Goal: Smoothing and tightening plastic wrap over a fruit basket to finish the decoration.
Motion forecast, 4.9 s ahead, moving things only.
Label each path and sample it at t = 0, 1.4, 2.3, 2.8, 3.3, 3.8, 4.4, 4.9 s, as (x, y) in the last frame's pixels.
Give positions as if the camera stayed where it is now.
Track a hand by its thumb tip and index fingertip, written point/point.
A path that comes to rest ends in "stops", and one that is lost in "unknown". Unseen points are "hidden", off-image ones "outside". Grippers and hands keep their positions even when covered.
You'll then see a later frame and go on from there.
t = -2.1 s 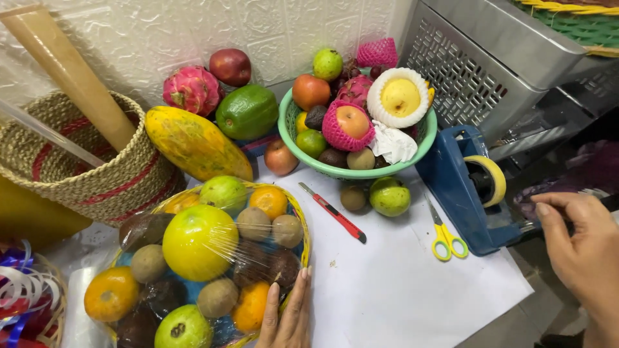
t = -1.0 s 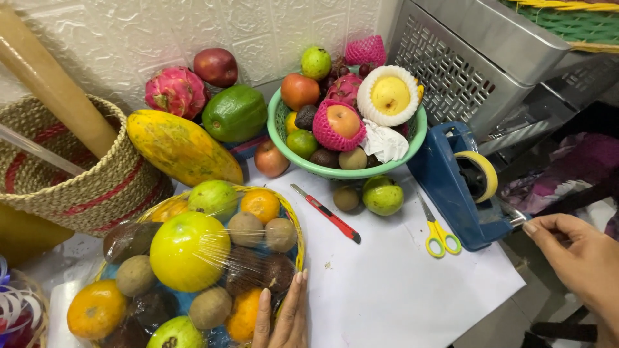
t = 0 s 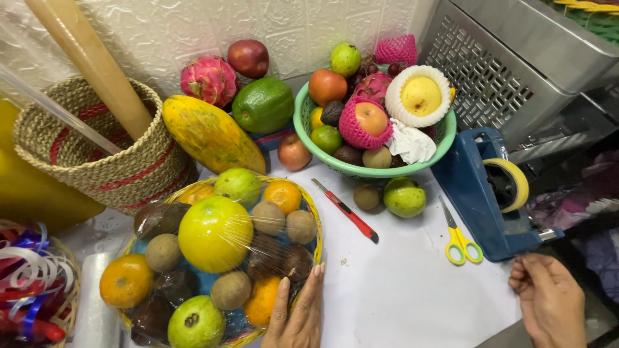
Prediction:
strip of clear tape: (514, 258) (327, 254) (321, 239) (321, 236) (321, 234) hidden hidden hidden
left hand: (318, 314)/(321, 273) (315, 298)/(317, 263) stops
right hand: (526, 260)/(524, 263) (334, 276)/(321, 226) (321, 260)/(320, 219) (317, 260)/(320, 210) (319, 257)/(316, 210) (319, 260)/(317, 203) (328, 247)/(313, 201) (319, 257)/(315, 203)

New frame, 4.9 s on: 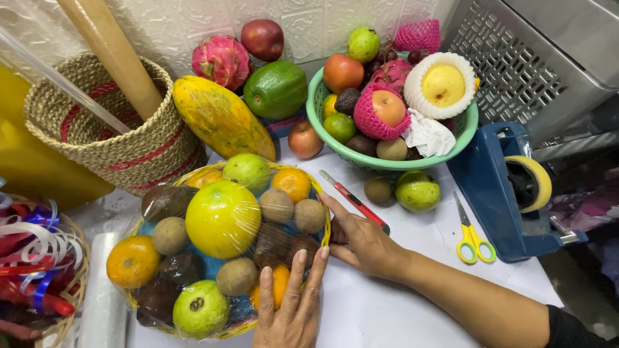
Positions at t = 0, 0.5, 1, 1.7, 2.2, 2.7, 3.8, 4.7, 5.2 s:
left hand: (318, 293)/(322, 254) (313, 290)/(318, 252) (339, 321)/(334, 285) (308, 324)/(301, 296) (311, 322)/(311, 301) (314, 327)/(316, 309) (302, 310)/(309, 276) (299, 307)/(313, 288) (288, 316)/(294, 305)
right hand: (324, 251)/(323, 196) (325, 245)/(325, 184) (333, 235)/(329, 204) (314, 276)/(310, 269) (310, 273)/(304, 267) (304, 280)/(300, 276) (315, 284)/(308, 278) (306, 281)/(308, 275) (318, 282)/(309, 278)

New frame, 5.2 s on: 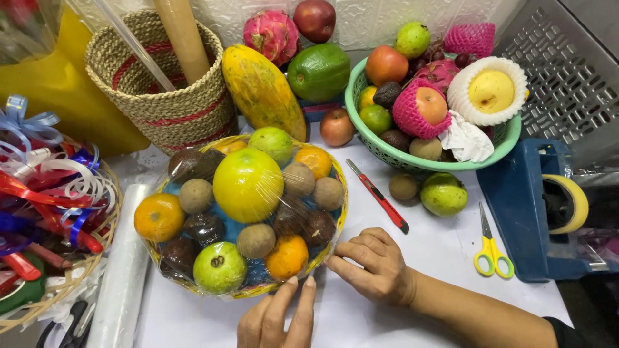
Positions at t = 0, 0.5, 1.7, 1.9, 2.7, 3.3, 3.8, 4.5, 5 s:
left hand: (305, 290)/(312, 280) (322, 273)/(323, 266) (318, 291)/(325, 261) (319, 290)/(326, 261) (320, 283)/(325, 259) (318, 287)/(325, 261) stops
right hand: (339, 262)/(329, 258) (337, 265)/(331, 262) (347, 254)/(348, 248) (343, 259)/(339, 253) (330, 262)/(330, 264) (341, 267)/(344, 272) (343, 269)/(338, 268) (340, 270)/(340, 263) (349, 262)/(344, 260)

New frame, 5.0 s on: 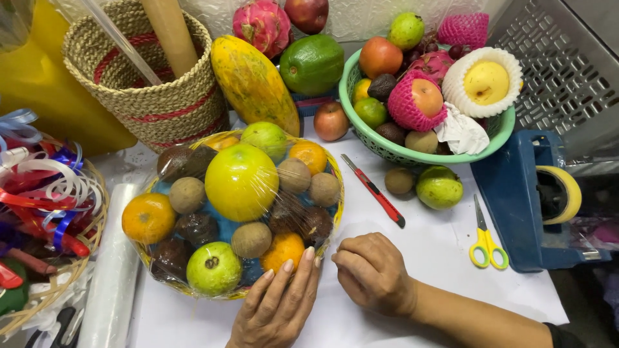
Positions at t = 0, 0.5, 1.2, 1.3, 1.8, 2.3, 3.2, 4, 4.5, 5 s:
right hand: (342, 258)/(337, 257) (341, 259)/(333, 253) (338, 262)/(328, 256) (341, 260)/(329, 254) (340, 262)/(330, 255) (344, 253)/(338, 250) (335, 262)/(325, 254) (334, 274)/(325, 259) (325, 276)/(322, 257) (323, 289)/(321, 261)

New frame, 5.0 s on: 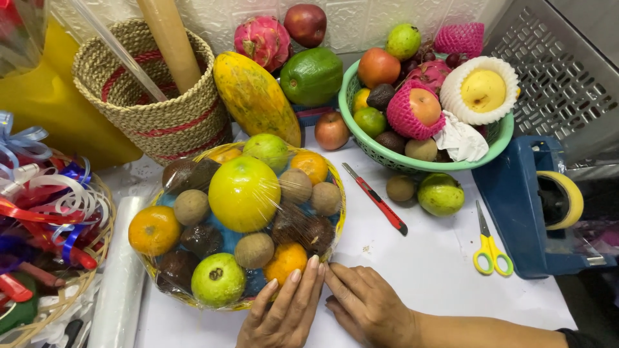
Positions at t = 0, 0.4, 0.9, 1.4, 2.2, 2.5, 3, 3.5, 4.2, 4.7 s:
left hand: (316, 295)/(324, 264) (319, 289)/(323, 265) (316, 287)/(322, 263) (314, 291)/(323, 264) (316, 285)/(323, 264) (314, 289)/(323, 265) (316, 289)/(323, 264) (318, 291)/(325, 263) (321, 299)/(328, 267) (339, 293)/(335, 264)
right hand: (327, 299)/(324, 271) (327, 318)/(327, 271) (329, 309)/(327, 273) (312, 329)/(316, 272) (320, 318)/(323, 271) (325, 306)/(319, 277) (335, 260)/(328, 256) (331, 265)/(333, 257) (332, 258)/(336, 261) (335, 256)/(341, 251)

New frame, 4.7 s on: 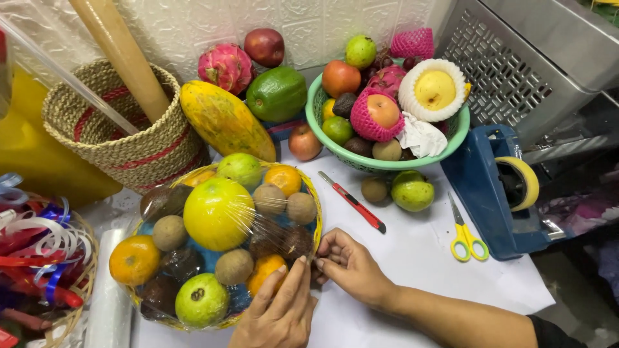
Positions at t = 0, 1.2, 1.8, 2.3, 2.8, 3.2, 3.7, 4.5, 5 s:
left hand: (318, 297)/(313, 270) (317, 300)/(312, 277) (305, 302)/(315, 277) (306, 301)/(316, 277) (307, 299)/(308, 293) (309, 299)/(312, 287) (303, 297)/(314, 261) stops
right hand: (317, 262)/(322, 256) (322, 259)/(325, 265) (327, 265)/(328, 269) (320, 265)/(323, 268) (318, 259)/(318, 265) (315, 259)/(317, 266) (314, 260)/(318, 267) (332, 254)/(329, 249) (323, 288)/(316, 270)

